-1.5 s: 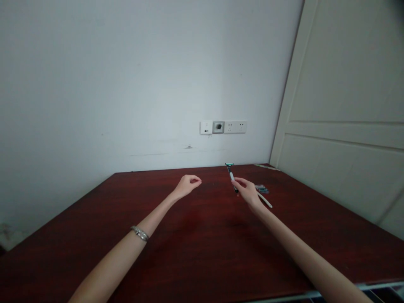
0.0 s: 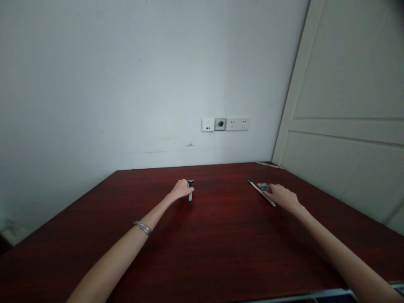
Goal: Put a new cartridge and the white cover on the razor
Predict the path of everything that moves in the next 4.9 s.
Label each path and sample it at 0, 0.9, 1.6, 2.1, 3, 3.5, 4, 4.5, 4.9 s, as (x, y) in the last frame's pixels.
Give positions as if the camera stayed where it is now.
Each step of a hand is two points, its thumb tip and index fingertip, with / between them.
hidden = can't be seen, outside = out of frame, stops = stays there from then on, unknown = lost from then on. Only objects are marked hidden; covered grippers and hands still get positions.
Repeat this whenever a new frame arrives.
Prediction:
white toothbrush: (261, 192) (260, 191) (207, 194) (201, 195) stops
new razor cartridge in clear tray: (263, 186) (263, 186) (263, 186) (263, 186) (263, 186) (265, 186) (264, 185) (239, 181) (210, 188)
left hand: (191, 189)/(189, 194) (193, 191)/(190, 191) (194, 190)/(190, 192) (195, 190)/(190, 192) (181, 179)/(181, 185) (179, 179)/(180, 185) stops
right hand: (263, 190)/(269, 193) (259, 192)/(265, 198) (207, 196)/(210, 197) (199, 197)/(203, 197) (259, 185)/(260, 174) (263, 190)/(265, 179) (263, 189)/(264, 179) (236, 186)/(239, 172) (208, 194)/(210, 177)

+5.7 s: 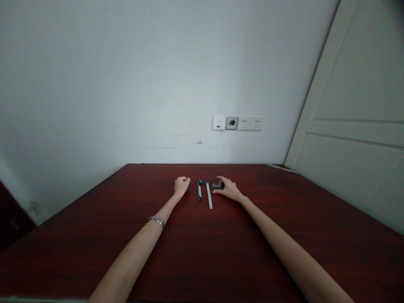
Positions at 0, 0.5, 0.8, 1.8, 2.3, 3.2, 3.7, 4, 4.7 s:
silver and black razor handle: (199, 191) (199, 191) (199, 191) (199, 191) (199, 192) (201, 186) (208, 176) (212, 177) (214, 181)
old dark green razor cartridge: (201, 181) (201, 181) (201, 181) (201, 181) (200, 182) (200, 180) (211, 164) (215, 164) (213, 166)
left hand: (189, 179)/(189, 185) (189, 180)/(189, 185) (189, 180)/(189, 185) (189, 180)/(190, 185) (200, 187)/(194, 191) (201, 191)/(198, 192) (209, 181)/(205, 184) (212, 182)/(209, 184) (196, 171)/(194, 180)
right hand: (215, 191)/(216, 178) (215, 192)/(216, 180) (215, 193)/(216, 180) (215, 191)/(216, 180) (232, 178)/(229, 178) (229, 181)/(226, 181) (215, 174)/(212, 175) (212, 174)/(208, 175) (210, 176)/(213, 179)

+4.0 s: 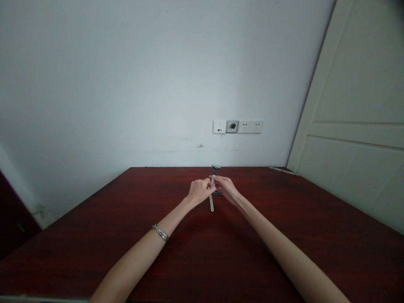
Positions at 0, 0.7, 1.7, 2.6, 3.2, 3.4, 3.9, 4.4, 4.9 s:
silver and black razor handle: (213, 180) (215, 184) (210, 190) (210, 194) (210, 195) (211, 194) (217, 190) stops
old dark green razor cartridge: (217, 167) (214, 169) (204, 176) (205, 181) (204, 184) (204, 184) (193, 186) (191, 187) (196, 194)
left hand: (213, 185)/(210, 187) (197, 174)/(196, 183) (195, 168)/(209, 172) (200, 171)/(214, 175) (201, 173)/(214, 175) (200, 173)/(213, 175) (191, 175)/(201, 178) stops
right hand: (214, 177)/(210, 178) (211, 179)/(214, 182) (209, 179)/(206, 187) (208, 181)/(208, 195) (208, 181)/(208, 195) (209, 181)/(209, 194) (216, 176)/(214, 189) stops

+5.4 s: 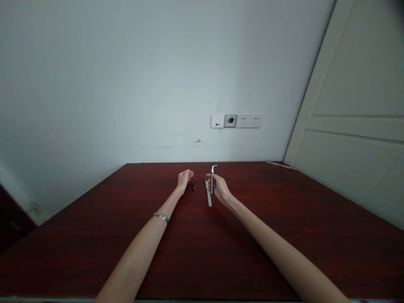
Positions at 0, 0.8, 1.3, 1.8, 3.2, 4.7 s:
silver and black razor handle: (211, 180) (209, 178) (198, 176) (197, 176) (196, 177) (200, 181)
white toothbrush: (208, 194) (208, 194) (208, 194) (208, 192) (218, 169) (217, 170)
left hand: (189, 170)/(193, 173) (213, 187)/(214, 181) (203, 177)/(203, 179) (201, 176)/(201, 178) (201, 178)/(200, 179) (201, 185)/(203, 184)
right hand: (211, 173)/(207, 176) (206, 175)/(205, 175) (213, 177)/(211, 176) (207, 193)/(206, 185) (216, 172)/(215, 170) (230, 172)/(219, 167)

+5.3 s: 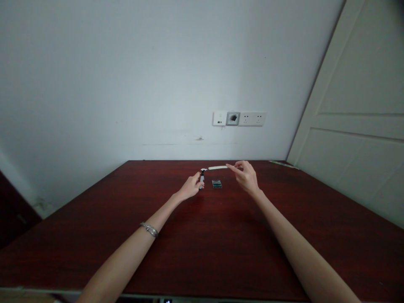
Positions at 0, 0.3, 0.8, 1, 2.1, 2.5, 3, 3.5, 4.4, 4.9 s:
right hand: (236, 169)/(225, 164) (233, 170)/(222, 165) (234, 170)/(223, 165) (235, 170)/(225, 165) (231, 171)/(221, 165) (231, 172)/(221, 166) (232, 172)/(223, 166) (233, 172)/(226, 164) (227, 172)/(218, 165) (226, 173)/(217, 165)

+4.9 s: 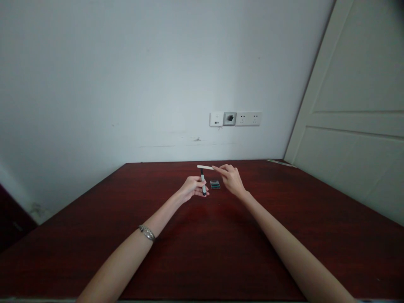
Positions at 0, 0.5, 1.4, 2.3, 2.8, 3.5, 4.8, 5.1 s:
white toothbrush: (214, 168) (219, 167) (221, 164) (216, 173) (218, 168) (215, 174) (211, 182) (210, 183)
left hand: (207, 183)/(205, 184) (208, 183)/(206, 183) (206, 182)/(206, 181) (210, 180)/(211, 177) (207, 180)/(207, 178) (207, 183)/(203, 181) (205, 181)/(205, 178) (206, 183)/(206, 179)
right hand: (224, 173)/(215, 166) (226, 172)/(218, 165) (226, 170)/(221, 162) (220, 181)/(216, 171) (222, 174)/(218, 164) (221, 180)/(215, 171) (210, 183)/(209, 187) (209, 182)/(209, 187)

